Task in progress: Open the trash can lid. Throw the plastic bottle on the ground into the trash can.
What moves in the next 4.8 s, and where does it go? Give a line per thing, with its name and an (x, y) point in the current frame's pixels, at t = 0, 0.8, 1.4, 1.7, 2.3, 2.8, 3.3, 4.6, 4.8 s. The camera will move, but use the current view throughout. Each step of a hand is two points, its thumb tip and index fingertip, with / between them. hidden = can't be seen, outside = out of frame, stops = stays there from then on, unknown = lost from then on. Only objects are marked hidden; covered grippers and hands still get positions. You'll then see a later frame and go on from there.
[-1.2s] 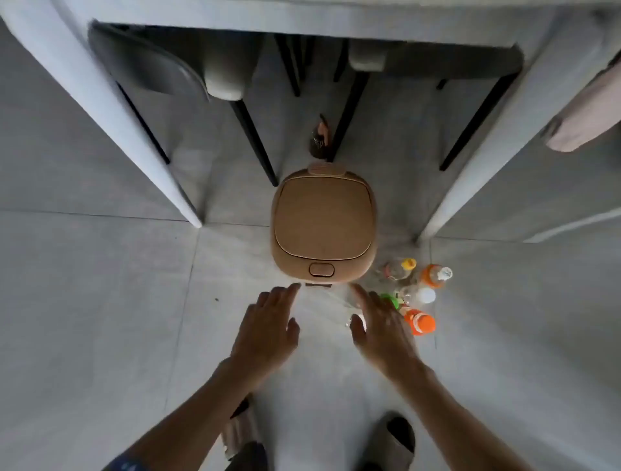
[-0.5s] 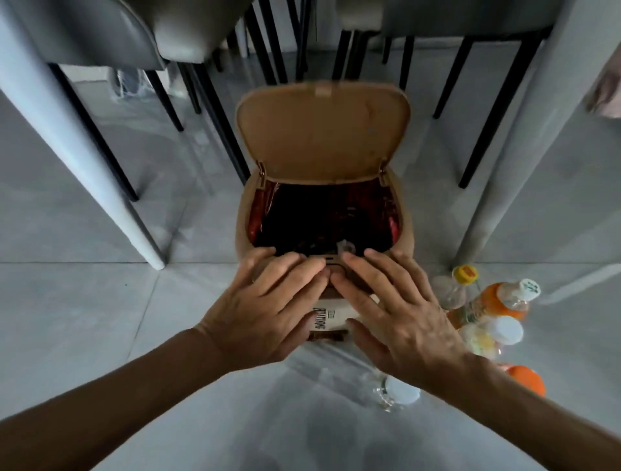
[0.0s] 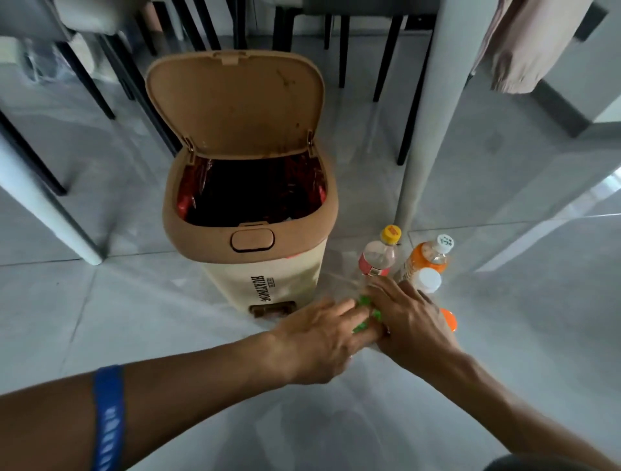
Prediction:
clear white-capped bottle with red and white label: (303, 285) (186, 49) (241, 188) (240, 197) (238, 213) stops
green bottle with green cap: (365, 313) (376, 45) (285, 174) (287, 176) stops
clear bottle with yellow cap and red label: (378, 254) (378, 254) (378, 254) (378, 254) (378, 254) (380, 272) (346, 118) (224, 196) (215, 201)
orange bottle with orange cap: (446, 320) (446, 320) (446, 320) (446, 320) (446, 320) (423, 337) (450, 171) (297, 205) (297, 205)
left hand: (350, 353)/(375, 323) outside (240, 188)/(243, 177) (224, 183)/(232, 183) (388, 225)/(389, 217) (376, 260)/(384, 255) outside (290, 169)/(296, 157) (401, 211)/(407, 203)
right hand: (374, 326)/(363, 295) outside (283, 178)/(273, 161) (293, 165)/(281, 165) (404, 211)/(399, 209) (429, 318)/(426, 293) (438, 94)/(456, 62) (328, 170)/(325, 176) (423, 208)/(419, 202)

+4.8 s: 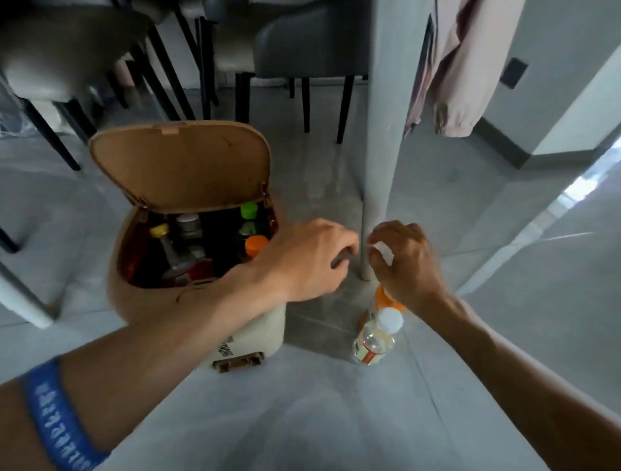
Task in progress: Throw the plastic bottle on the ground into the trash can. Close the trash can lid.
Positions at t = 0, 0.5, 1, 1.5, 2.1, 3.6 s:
brown trash can lid: (184, 165) (184, 165) (184, 165) (184, 165) (184, 165) (194, 234)
clear white-capped bottle with cream, red-striped label: (376, 337) (371, 342) (245, 151) (161, 240) (152, 274) hidden
orange-label bottle with printed white cap: (385, 300) (390, 302) (306, 140) (142, 190) (191, 253) hidden
left hand: (349, 260)/(355, 250) (378, 341)/(382, 321) (252, 59)/(243, 4) (151, 217)/(155, 179) (163, 235)/(172, 223) (167, 306)/(170, 286)
right hand: (374, 251)/(371, 246) (392, 298)/(383, 274) (330, 85)/(361, 66) (199, 146)/(220, 121) (213, 239)/(219, 239) (213, 292)/(226, 276)

